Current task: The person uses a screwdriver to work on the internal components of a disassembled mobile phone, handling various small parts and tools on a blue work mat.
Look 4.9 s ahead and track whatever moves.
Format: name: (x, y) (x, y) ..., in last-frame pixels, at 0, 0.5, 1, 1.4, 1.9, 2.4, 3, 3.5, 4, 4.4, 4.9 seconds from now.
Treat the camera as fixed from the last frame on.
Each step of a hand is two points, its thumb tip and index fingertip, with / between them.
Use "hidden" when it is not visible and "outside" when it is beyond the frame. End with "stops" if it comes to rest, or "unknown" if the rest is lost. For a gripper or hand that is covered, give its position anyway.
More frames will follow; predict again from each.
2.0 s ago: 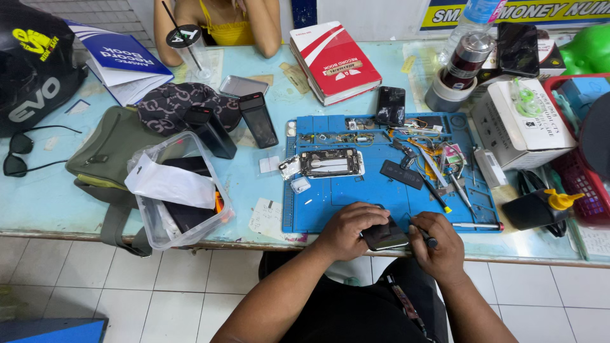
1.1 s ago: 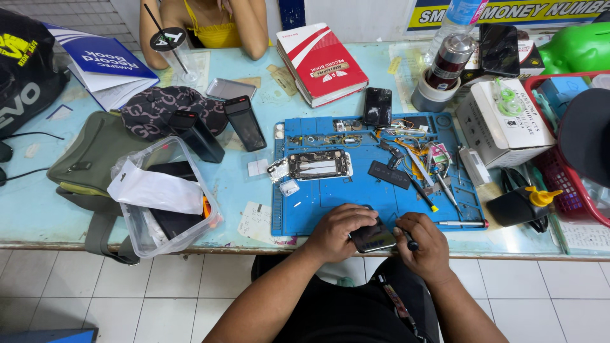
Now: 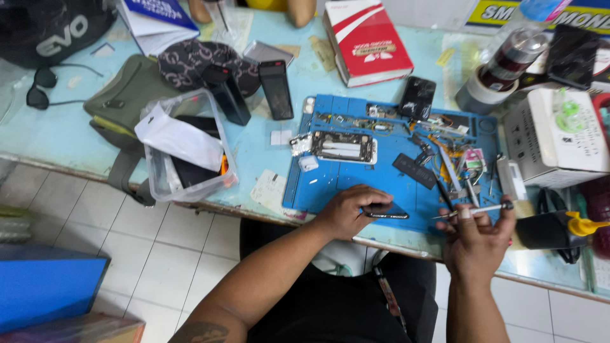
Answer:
black smartphone: (385, 211) (389, 207) (391, 209) (391, 210) (389, 208) (387, 190) (387, 195) (384, 191) (385, 185) (389, 189) (395, 195)
grey precision screwdriver with black cap: (475, 211) (449, 208) (448, 212) (440, 216) (429, 215) (429, 181) (444, 179) (416, 189) (415, 171) (420, 166) (433, 172)
left hand: (383, 213)/(388, 202) (381, 210)/(390, 194) (384, 214)/(390, 198) (382, 212)/(388, 198) (381, 212)/(387, 198) (396, 202)/(398, 187) (401, 205)/(400, 190) (398, 200)/(400, 185) (396, 196)/(395, 181) (395, 202)/(393, 186) (397, 208)/(396, 196)
right hand: (466, 210)/(506, 195) (427, 214)/(511, 199) (428, 216)/(510, 203) (418, 219)/(485, 210) (411, 220)/(463, 209) (418, 194)/(459, 162) (425, 193)/(479, 159) (402, 203)/(435, 178) (396, 193)/(431, 151) (413, 183)/(439, 142) (412, 184)/(429, 145)

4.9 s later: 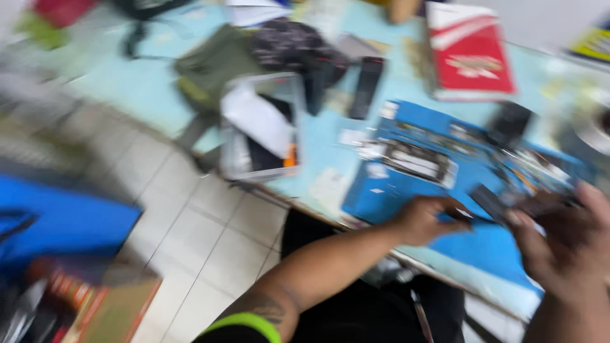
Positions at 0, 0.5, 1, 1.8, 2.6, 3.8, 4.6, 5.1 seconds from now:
grey precision screwdriver with black cap: (548, 208) (549, 199) (540, 198) (552, 199) (481, 199) (492, 188) (551, 206) (536, 203)
right hand: (511, 214)/(557, 179) (508, 204)/(597, 173) (503, 207)/(589, 177) (518, 209)/outside (485, 225)/(475, 172) (508, 212)/(498, 180) (523, 210)/(576, 190) (511, 210)/(559, 187)

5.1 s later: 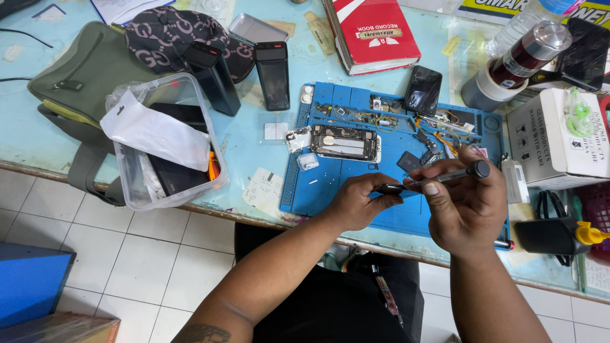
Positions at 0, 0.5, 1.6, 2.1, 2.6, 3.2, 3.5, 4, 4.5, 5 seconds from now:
black smartphone: (396, 189) (396, 188) (395, 187) (397, 187) (398, 187) (396, 186) (376, 187) (387, 188) stops
grey precision screwdriver with black cap: (448, 176) (447, 171) (437, 172) (438, 168) (440, 170) (437, 171) (426, 165) (450, 167) stops
left hand: (401, 201)/(400, 186) (399, 201)/(399, 187) (399, 201)/(400, 186) (401, 201)/(401, 187) (401, 202)/(400, 189) (399, 202)/(398, 188) (388, 198)/(390, 187) (396, 198)/(399, 188) (401, 199)/(400, 186) (401, 201)/(400, 188)
right hand: (429, 187)/(464, 157) (425, 183)/(462, 158) (414, 179)/(463, 153) (413, 186)/(469, 152) (422, 184)/(475, 149) (422, 184)/(476, 152) (403, 181)/(446, 149) (415, 186)/(470, 154) (428, 183)/(480, 149) (413, 186)/(474, 151)

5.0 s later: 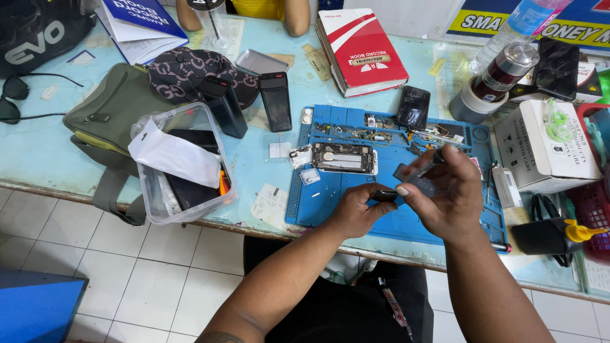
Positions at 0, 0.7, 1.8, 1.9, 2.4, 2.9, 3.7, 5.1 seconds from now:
grey precision screwdriver with black cap: (425, 168) (431, 164) (383, 196) (377, 195) (486, 209) (490, 209) hidden outside
silver screwdriver with red cap: (498, 247) (498, 247) (498, 247) (498, 247) (498, 247) (469, 238) (477, 237) (427, 230)
black bottle with yellow nozzle: (547, 236) (547, 236) (547, 236) (547, 236) (547, 236) (547, 236) (547, 236) outside
left hand: (395, 208)/(394, 196) (394, 207)/(390, 196) (393, 205)/(390, 194) (392, 205)/(389, 194) (395, 206)/(391, 195) (396, 210)/(392, 199) (396, 207)/(394, 196) (387, 200)/(384, 188)
right hand: (400, 189)/(446, 152) (426, 182)/(434, 129) (399, 198)/(402, 186) (396, 198)/(400, 186) (482, 211)/(492, 206) (492, 217)/(501, 216) (484, 253)/(484, 240) outside

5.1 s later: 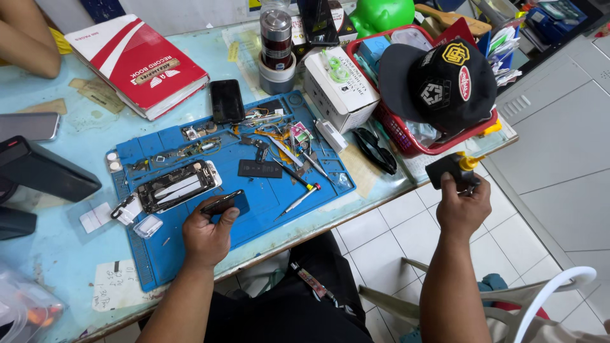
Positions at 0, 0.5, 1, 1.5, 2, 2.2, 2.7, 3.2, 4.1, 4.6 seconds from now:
black smartphone: (225, 204) (220, 205) (233, 210) (227, 217) (228, 215) (227, 216) (238, 211) (238, 206) stops
grey precision screwdriver with black cap: (469, 191) (398, 185) (362, 200) (235, 217) (228, 231) (229, 233) (261, 159) (252, 168) (237, 181) (223, 187)
black bottle with yellow nozzle: (449, 171) (373, 172) (317, 193) stops
left hand: (236, 209)/(229, 200) (232, 213)/(223, 203) (238, 220)/(232, 211) (237, 222)/(231, 211) (240, 221)/(235, 209) stops
right hand: (447, 174)/(464, 177) (376, 177)/(397, 173) (346, 193)/(347, 186) (243, 223)/(228, 210) (237, 217)/(218, 205) (235, 220)/(217, 206) (266, 164)/(265, 158) (243, 191)/(279, 133) (234, 200)/(246, 148) (228, 200)/(221, 160)

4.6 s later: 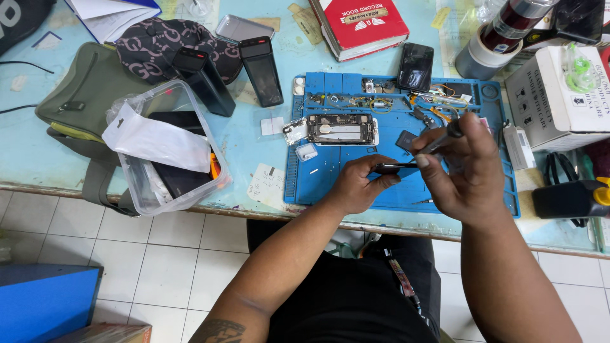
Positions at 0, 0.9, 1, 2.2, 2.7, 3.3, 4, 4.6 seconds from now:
black smartphone: (396, 168) (399, 167) (398, 168) (396, 169) (392, 167) (379, 169) (390, 166) (388, 167)
grey precision screwdriver with black cap: (436, 145) (441, 139) (441, 140) (435, 144) (423, 156) (389, 175) (491, 148) (488, 161)
right hand: (420, 159)/(469, 118) (423, 152)/(474, 107) (424, 158)/(476, 112) (429, 160)/(469, 114) (421, 167)/(413, 140) (411, 172)/(405, 161) (483, 160)/(492, 151) (498, 176)/(496, 168)

